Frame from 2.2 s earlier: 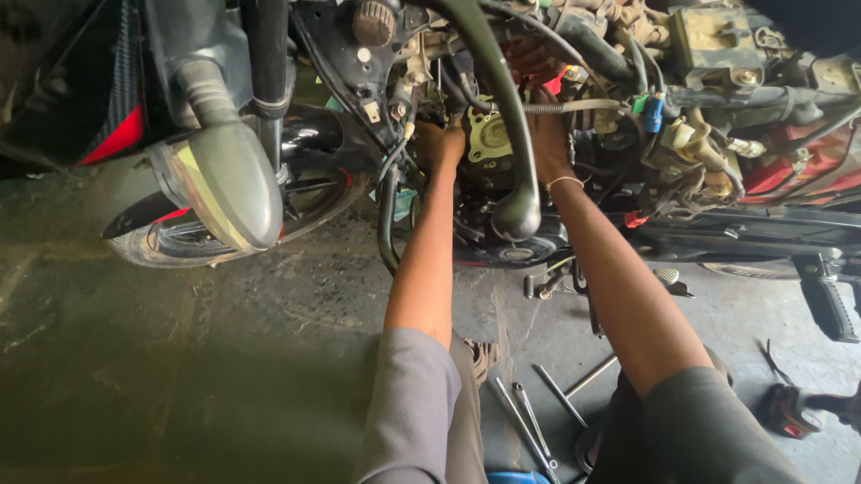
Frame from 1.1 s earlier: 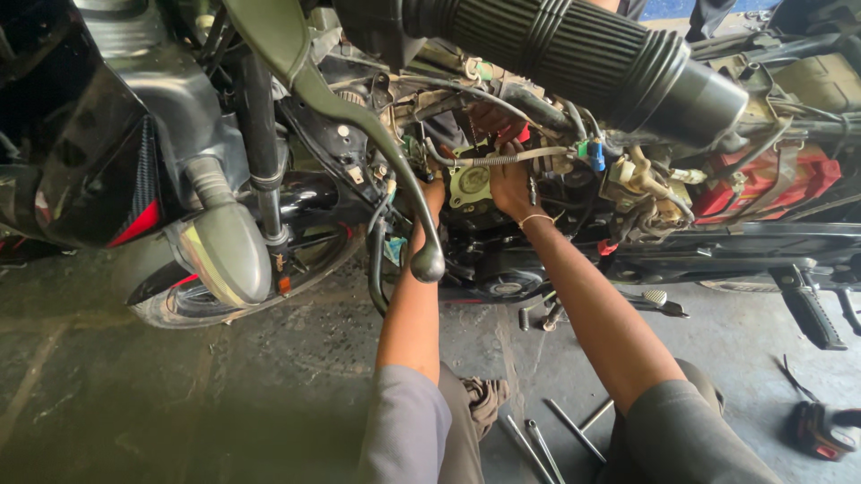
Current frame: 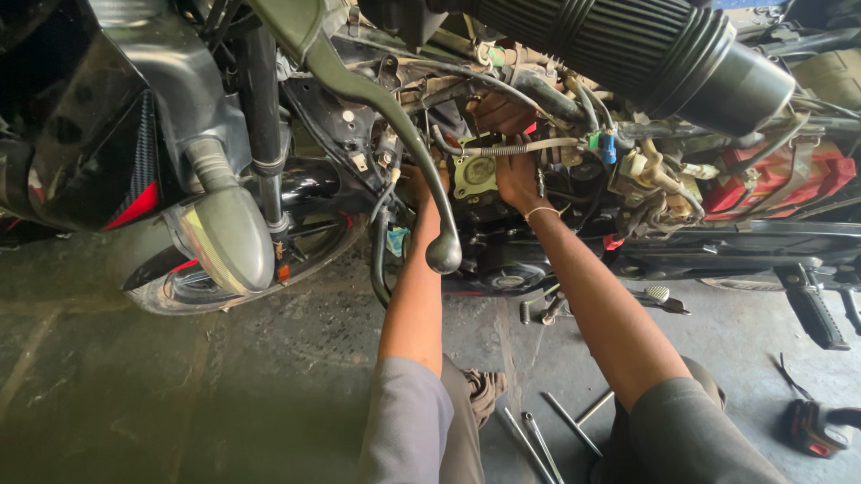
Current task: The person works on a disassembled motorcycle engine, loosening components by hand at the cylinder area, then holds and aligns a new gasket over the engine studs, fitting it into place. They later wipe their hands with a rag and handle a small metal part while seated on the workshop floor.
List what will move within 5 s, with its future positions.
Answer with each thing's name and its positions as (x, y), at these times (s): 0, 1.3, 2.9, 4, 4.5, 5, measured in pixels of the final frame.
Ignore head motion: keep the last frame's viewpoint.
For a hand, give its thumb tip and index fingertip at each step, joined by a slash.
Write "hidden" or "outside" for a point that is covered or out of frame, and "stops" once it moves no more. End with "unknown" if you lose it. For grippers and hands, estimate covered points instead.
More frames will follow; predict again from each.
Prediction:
left hand: (446, 155)/(380, 157) (398, 153)/(339, 170) (350, 230)/(347, 230) (310, 291)/(339, 277) (310, 313)/(313, 296) (253, 340)/(252, 321)
right hand: (488, 128)/(494, 115) (432, 145)/(439, 127) (404, 195)/(421, 166) (347, 241)/(364, 210) (306, 272)/(322, 237) (249, 373)/(276, 317)

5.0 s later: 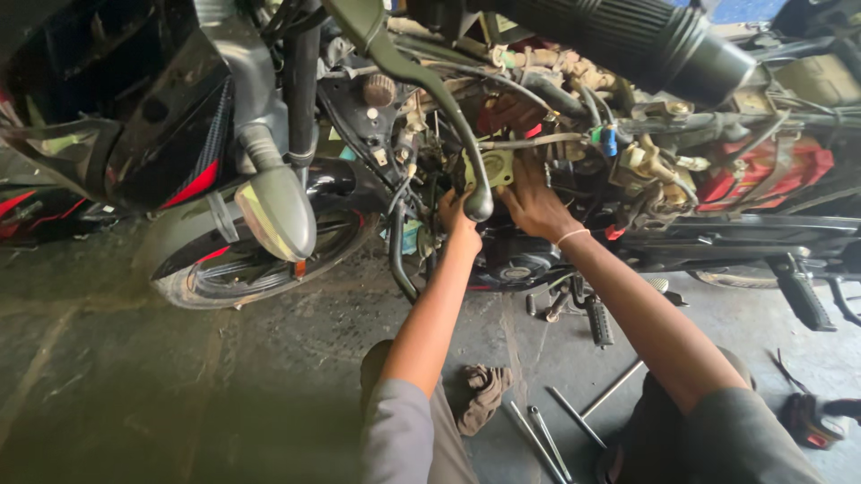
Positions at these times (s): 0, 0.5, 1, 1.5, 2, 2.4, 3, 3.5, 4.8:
left hand: (476, 172)/(459, 169) (494, 179)/(491, 182) (519, 181)/(515, 184) (497, 181)/(489, 179) (476, 173)/(462, 176) (451, 186)/(440, 176) (368, 378)/(369, 365) (342, 345)/(342, 340) (359, 341)/(361, 336)
right hand: (494, 181)/(512, 140) (523, 196)/(541, 156) (550, 196)/(564, 158) (536, 191)/(544, 158) (506, 182)/(515, 147) (478, 193)/(482, 170) (302, 313)/(301, 293) (284, 288)/(284, 278) (302, 268)/(305, 269)

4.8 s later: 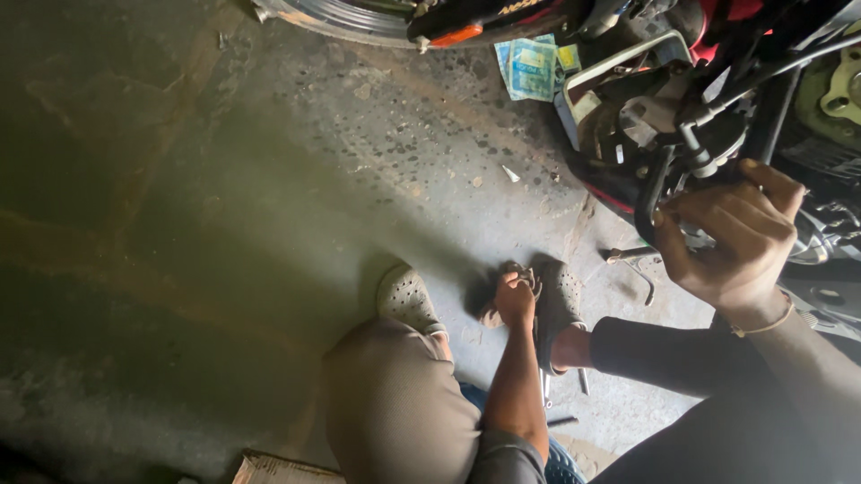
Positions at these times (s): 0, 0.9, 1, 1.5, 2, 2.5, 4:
left hand: (519, 269)/(514, 259) (454, 214)/(447, 204) (447, 203)/(440, 195) (415, 162)/(414, 156) (425, 169)/(424, 168) (437, 175)/(435, 173) (437, 179)/(432, 177)
right hand: (666, 209)/(676, 219) (509, 136)/(503, 132) (514, 98)/(502, 100) outside outside outside (517, 96)/(515, 97)

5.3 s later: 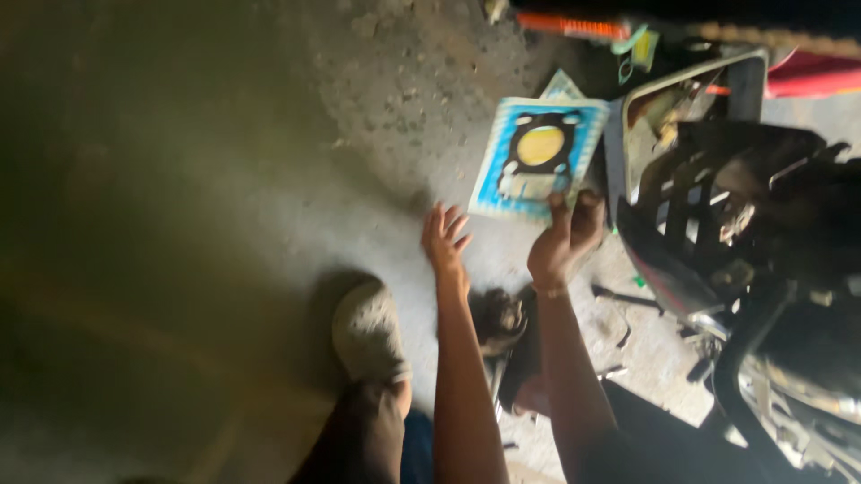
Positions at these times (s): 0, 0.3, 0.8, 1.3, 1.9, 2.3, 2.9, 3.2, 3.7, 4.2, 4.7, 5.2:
blue and white plastic gasket packet: (538, 157) (566, 343) outside outside outside outside outside outside outside outside outside outside
black cylinder head gasket: (538, 152) (547, 318) outside outside outside hidden hidden hidden outside outside outside outside
left hand: (435, 199)/(441, 190) (492, 263)/(503, 230) outside outside outside outside outside outside outside outside outside outside
right hand: (560, 194)/(573, 194) (608, 348)/(622, 350) outside outside outside outside outside outside outside outside outside outside

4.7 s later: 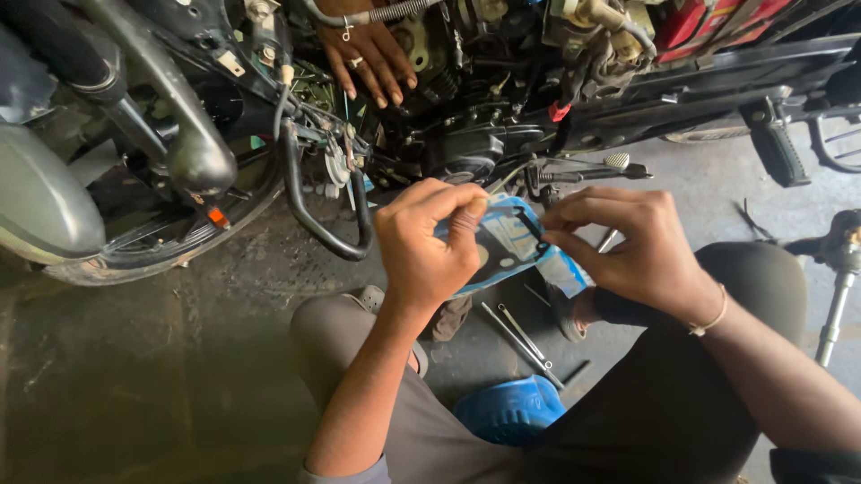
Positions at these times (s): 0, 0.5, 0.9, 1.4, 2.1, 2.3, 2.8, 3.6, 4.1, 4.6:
blue and white plastic gasket packet: (500, 246) (491, 264) (467, 366) stops
black cylinder head gasket: (498, 246) (525, 234) (588, 193) (560, 215) (543, 214) (547, 242) (544, 251) (545, 222) (549, 232) (558, 217)
left hand: (479, 188)/(480, 190) (486, 175)/(486, 172) (502, 197)/(515, 175) (513, 233)/(488, 250) (490, 203)/(489, 205) (496, 224)/(494, 202) (494, 268)/(480, 173) (492, 227)/(464, 167) (505, 228)/(479, 167) (517, 225)/(490, 164)
right hand: (550, 239)/(548, 219) (587, 223)/(591, 172) (676, 187)/(712, 143) (645, 204)/(671, 159) (597, 236)/(602, 193) (605, 273)/(619, 271) (597, 281)/(609, 285) (606, 264)/(602, 214) (589, 255)/(588, 224) (595, 228)/(593, 196)

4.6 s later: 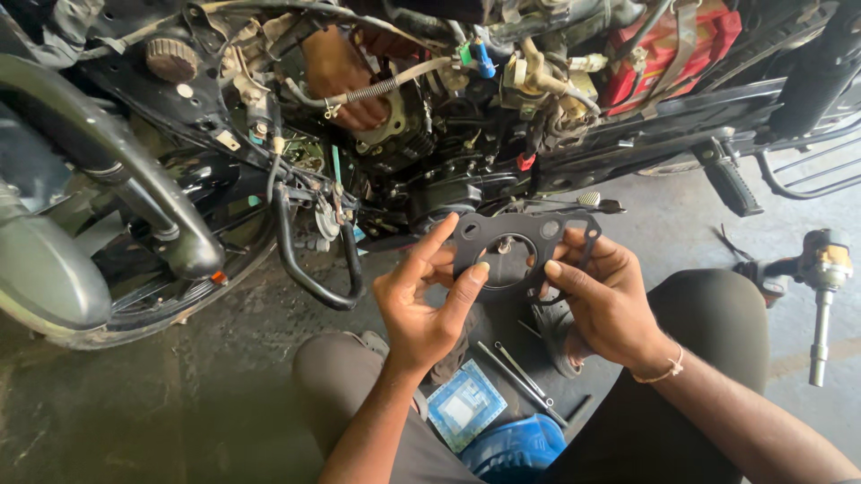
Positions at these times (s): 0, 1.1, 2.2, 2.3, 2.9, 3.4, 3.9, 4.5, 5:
black cylinder head gasket: (518, 258) (496, 269) (497, 267) (496, 266) (469, 308) (455, 310) (448, 308) (439, 316) (458, 319)
left hand: (479, 268)/(451, 215) (450, 253)/(440, 214) (453, 256)/(441, 218) (453, 256)/(441, 218) (362, 270)/(489, 220) (359, 332)/(464, 222) (360, 323)/(452, 219) (368, 313)/(467, 232) (400, 296)/(501, 247)
right hand: (555, 266)/(551, 237) (530, 285)/(517, 261) (527, 287)/(516, 265) (529, 290)/(516, 265) (511, 354)/(502, 351) (506, 360)/(502, 355) (502, 357)/(501, 356) (538, 321)/(546, 306) (542, 303)/(563, 294)

